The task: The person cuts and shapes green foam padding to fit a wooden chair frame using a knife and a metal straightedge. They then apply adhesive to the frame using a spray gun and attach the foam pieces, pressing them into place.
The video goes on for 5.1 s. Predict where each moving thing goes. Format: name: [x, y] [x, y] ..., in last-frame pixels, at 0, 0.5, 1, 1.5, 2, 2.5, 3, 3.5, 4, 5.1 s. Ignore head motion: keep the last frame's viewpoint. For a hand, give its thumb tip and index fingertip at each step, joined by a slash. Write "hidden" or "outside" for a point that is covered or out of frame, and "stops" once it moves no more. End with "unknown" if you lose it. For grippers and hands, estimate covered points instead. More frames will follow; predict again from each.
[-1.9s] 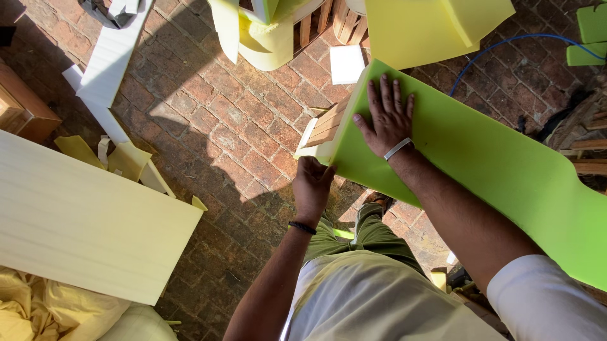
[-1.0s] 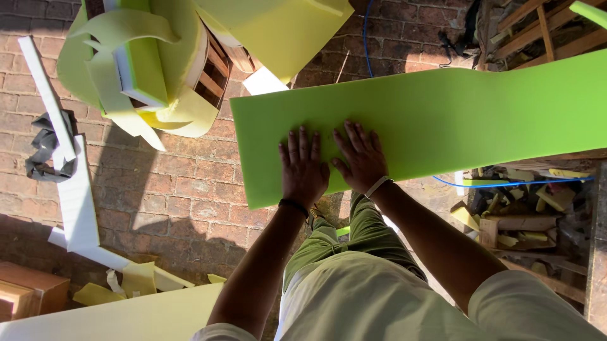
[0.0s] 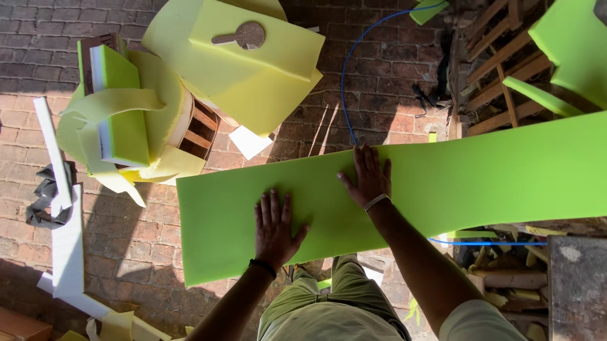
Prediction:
left hand: [306, 224]/[285, 193] [298, 176]/[279, 151] [231, 198]/[202, 175] [219, 204]/[188, 179] [223, 245]/[196, 217] [241, 247]/[213, 222] [269, 251]/[245, 223] [325, 221]/[294, 200] [352, 215]/[332, 190] [345, 219]/[329, 188]
right hand: [340, 174]/[359, 144] [342, 176]/[364, 146] [341, 176]/[361, 147] [235, 216]/[240, 175] [236, 214]/[240, 175] [259, 238]/[259, 210] [328, 231]/[341, 197] [351, 232]/[355, 197] [357, 233]/[360, 198] [402, 273]/[419, 254]

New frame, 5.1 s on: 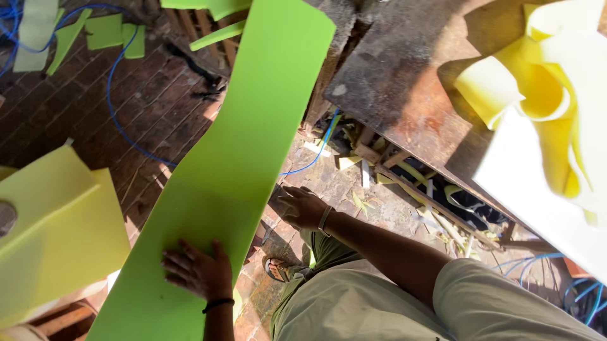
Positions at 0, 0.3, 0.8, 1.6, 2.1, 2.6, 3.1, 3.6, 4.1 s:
long green foam sheet: [223, 175] [223, 175] [231, 166] [202, 218] [224, 188] [210, 244] [214, 266] [214, 287] [218, 167]
irregular L-shaped green foam piece: [213, 6] [213, 6] [213, 6] [213, 6] [213, 6] [213, 6] [213, 6] [213, 6] outside
left hand: [215, 242]/[176, 242] [258, 204]/[230, 188] [274, 191]/[252, 173] [256, 133]/[244, 140] [194, 110]/[176, 113] [185, 137]/[173, 134] [179, 166]/[161, 163] [178, 168]/[167, 167] [177, 136]/[168, 140]
right hand: [285, 218]/[280, 196] [355, 166]/[358, 157] [326, 52]/[345, 31] [284, 105]/[270, 95] [236, 54]/[232, 51] [183, 41]/[180, 36] [154, 123]/[150, 129] [147, 90]/[129, 83] outside

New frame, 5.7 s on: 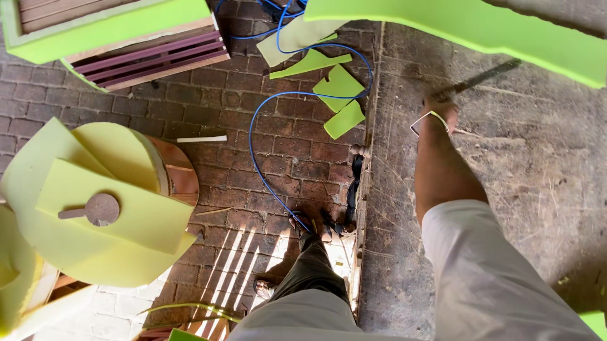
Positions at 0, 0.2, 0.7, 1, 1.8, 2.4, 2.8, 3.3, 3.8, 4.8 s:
long-bladed knife: [474, 81] [469, 75] [134, 254] outside outside outside outside outside outside outside
right hand: [431, 96]/[439, 105] [433, 95]/[437, 102] [227, 236]/[219, 235] [178, 325]/[175, 332] outside outside outside outside outside outside

